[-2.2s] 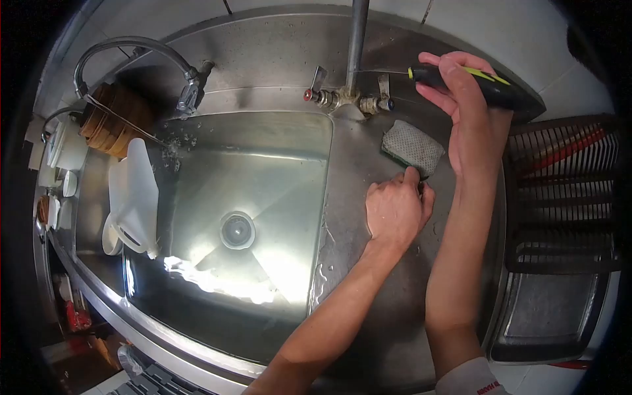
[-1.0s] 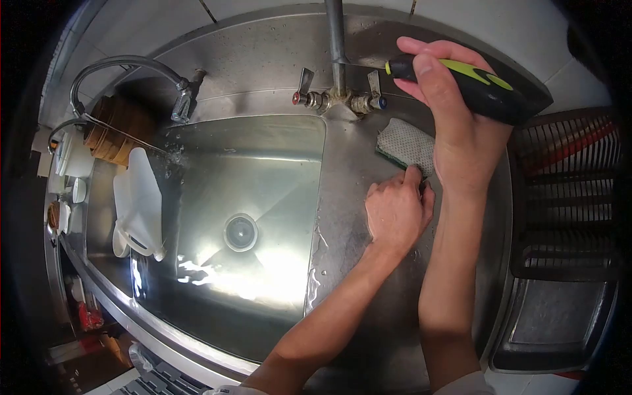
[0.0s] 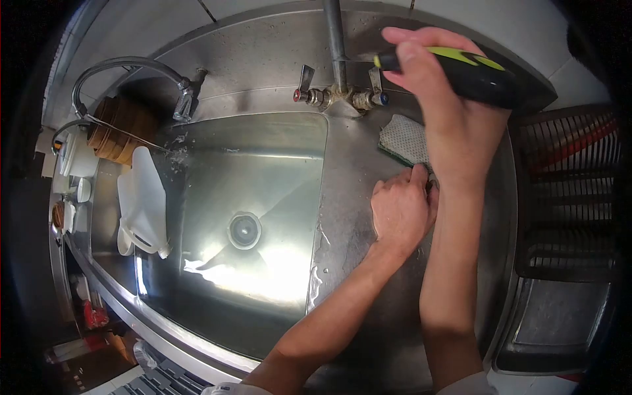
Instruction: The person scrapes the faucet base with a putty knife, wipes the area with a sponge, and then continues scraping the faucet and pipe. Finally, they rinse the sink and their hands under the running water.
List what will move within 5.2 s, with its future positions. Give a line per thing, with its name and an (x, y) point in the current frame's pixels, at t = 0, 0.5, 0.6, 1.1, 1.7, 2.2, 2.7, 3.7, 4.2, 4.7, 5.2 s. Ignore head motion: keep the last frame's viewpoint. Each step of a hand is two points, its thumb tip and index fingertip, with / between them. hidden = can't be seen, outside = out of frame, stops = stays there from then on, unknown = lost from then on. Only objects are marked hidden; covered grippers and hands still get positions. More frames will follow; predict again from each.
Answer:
putty knife with black and green handle: (407, 63) (393, 64) (404, 58) (410, 90) (395, 165) (404, 86) (396, 77) (389, 91) (387, 86) (392, 90) (373, 91)
folded black sandpaper piece: (429, 185) (430, 185) (430, 185) (408, 170) (367, 158) (379, 155) (398, 160) (408, 166) stops
left hand: (430, 190)/(418, 185) (428, 191)/(417, 185) (427, 190)/(418, 185) (419, 163)/(411, 163) (377, 135)/(388, 154) (384, 136)/(388, 148) (404, 148)/(400, 156) (417, 157)/(409, 162) stops
right hand: (404, 46)/(400, 37) (391, 48)/(396, 46) (405, 42)/(409, 36) (408, 66)/(421, 76) (414, 204)/(416, 160) (418, 96)/(409, 74) (405, 89)/(401, 71) (403, 97)/(401, 77) (396, 87)/(400, 75) (390, 95)/(393, 86) (387, 97)/(395, 88)

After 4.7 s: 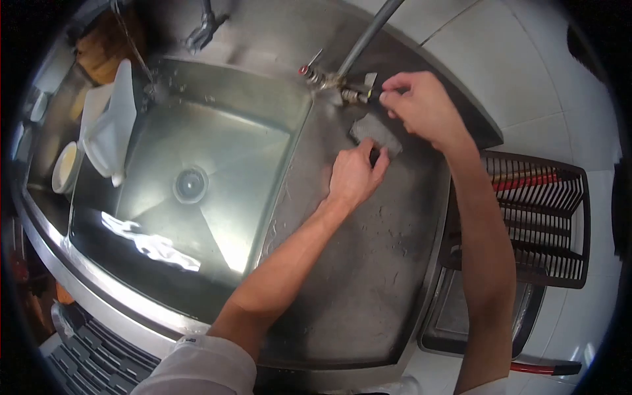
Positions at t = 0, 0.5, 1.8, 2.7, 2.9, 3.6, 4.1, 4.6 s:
putty knife with black and green handle: (389, 95) (378, 90) (367, 124) (383, 114) (390, 116) (371, 115) (365, 110) (416, 165)
folded black sandpaper piece: (374, 156) (376, 155) (363, 147) (359, 142) (358, 140) (363, 143) (365, 145) (338, 130)
left hand: (387, 151)/(374, 155) (384, 150)/(372, 154) (376, 141)/(367, 135) (365, 130)/(360, 129) (365, 129)/(359, 129) (370, 136)/(361, 131) (371, 138)/(364, 134) (343, 118)/(339, 118)
right hand: (389, 97)/(389, 92) (387, 97)/(390, 94) (371, 127)/(376, 122) (386, 110)/(385, 111) (394, 115)/(395, 115) (372, 115)/(376, 108) (366, 112)/(366, 108) (412, 169)/(420, 162)

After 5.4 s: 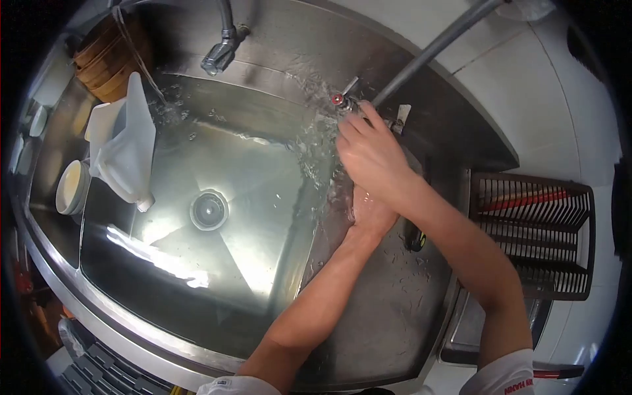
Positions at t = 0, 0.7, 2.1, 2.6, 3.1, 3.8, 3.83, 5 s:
folded black sandpaper piece: hidden hidden (394, 176) (393, 175) (402, 174) (407, 176) (407, 176) (373, 176)
left hand: (403, 188)/(394, 166) (404, 180)/(393, 158) (375, 161)/(372, 150) (362, 107)/(360, 103) (371, 141)/(380, 115) (356, 155)/(371, 124) (359, 161)/(374, 134) (353, 235)/(355, 199)
right hand: (352, 148)/(348, 140) (363, 154)/(362, 126) (398, 180)/(402, 175) (397, 179)/(399, 176) (406, 178)/(404, 174) (409, 176)/(404, 176) (408, 177)/(404, 177) (376, 174)/(383, 170)

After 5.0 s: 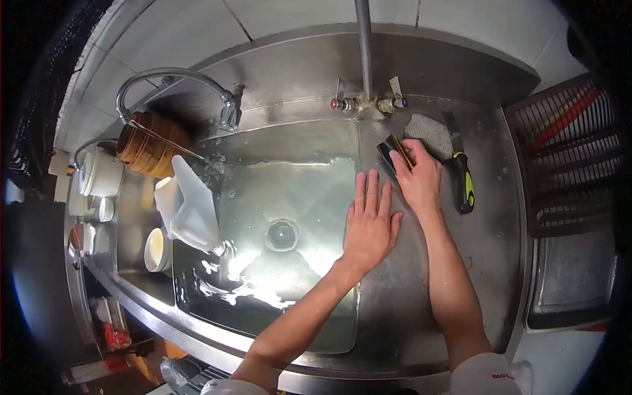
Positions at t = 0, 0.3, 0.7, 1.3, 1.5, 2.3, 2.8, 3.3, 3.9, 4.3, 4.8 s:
putty knife with black and green handle: (459, 161) (459, 161) (459, 161) (459, 161) (466, 163) (344, 108) (351, 110) (351, 111) (362, 104) (348, 104) (359, 106)
folded black sandpaper piece: (393, 155) (386, 153) (387, 149) (283, 268) (304, 279) (308, 277) (312, 278) (319, 281) (316, 281) (312, 280) (311, 276)
left hand: (396, 215)/(385, 183) (374, 276)/(368, 237) (344, 316)/(341, 285) (277, 259)/(284, 255) (298, 276)/(300, 267) (306, 278)/(304, 268) (310, 280)/(307, 268) (316, 283)/(313, 272) (313, 284)/(310, 272) (309, 281)/(307, 270) (309, 280)/(306, 268)
right hand: (394, 153)/(401, 146) (386, 154)/(397, 148) (389, 149)/(398, 145) (405, 168)/(413, 155) (455, 150)/(464, 137) (331, 111)/(340, 94) (340, 104)/(346, 92) (342, 107)/(348, 95) (353, 100)/(355, 86) (337, 106)/(347, 96) (351, 103)/(355, 90)

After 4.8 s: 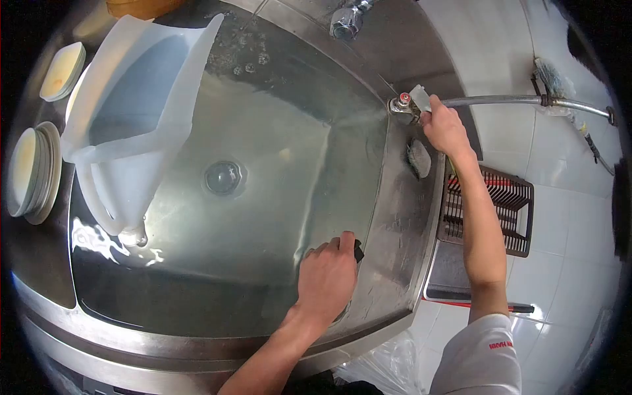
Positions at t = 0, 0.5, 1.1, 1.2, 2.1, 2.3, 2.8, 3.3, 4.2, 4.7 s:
putty knife with black and green handle: (436, 126) (442, 130) (441, 139) (441, 140) (390, 150) (383, 140) (367, 132) (370, 136) (371, 134) (369, 131)
folded black sandpaper piece: (357, 251) (356, 252) (358, 254) (359, 255) (364, 257) (367, 273) stops
left hand: (348, 255)/(347, 242) (347, 255)/(346, 243) (349, 257)/(348, 244) (349, 257)/(348, 245) (351, 269)/(351, 259) (355, 279)/(353, 275) (358, 281)/(355, 275) stops
right hand: (426, 115)/(432, 109) (426, 113)/(432, 112) (420, 116)/(424, 119) (419, 116)/(422, 119) (383, 111)/(388, 120) (381, 101)/(389, 115) (380, 98)/(373, 117) (379, 100)/(375, 118) (377, 101)/(375, 115) (378, 99)/(369, 119)

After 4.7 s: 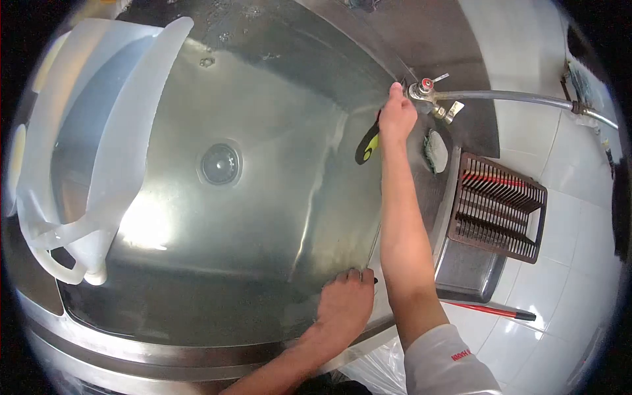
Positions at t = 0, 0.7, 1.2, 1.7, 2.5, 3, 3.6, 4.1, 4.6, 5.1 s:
putty knife with black and green handle: (384, 118) (379, 123) (376, 115) (371, 103) (376, 158) (379, 179) (414, 167) (423, 162) (423, 158) (436, 159)
folded black sandpaper piece: (375, 280) (370, 281) (367, 282) hidden hidden hidden (398, 245) (419, 235) (413, 232) (412, 231)
left hand: (364, 289)/(361, 283) (360, 289)/(358, 284) (355, 291)/(353, 286) (349, 288)/(348, 285) (354, 284)/(355, 268) (366, 267)/(379, 242) (396, 255)/(414, 233) (423, 242)/(432, 218) (422, 223)/(423, 204) (420, 118)/(439, 111)
right hand: (396, 83)/(386, 104) (404, 88)/(384, 103) (410, 84)/(384, 97) (411, 81)/(383, 89) (386, 124)/(381, 136) (411, 140)/(400, 134) (435, 143)/(431, 136) (437, 142)/(435, 132) (437, 140)/(435, 125) (448, 141)/(446, 134)

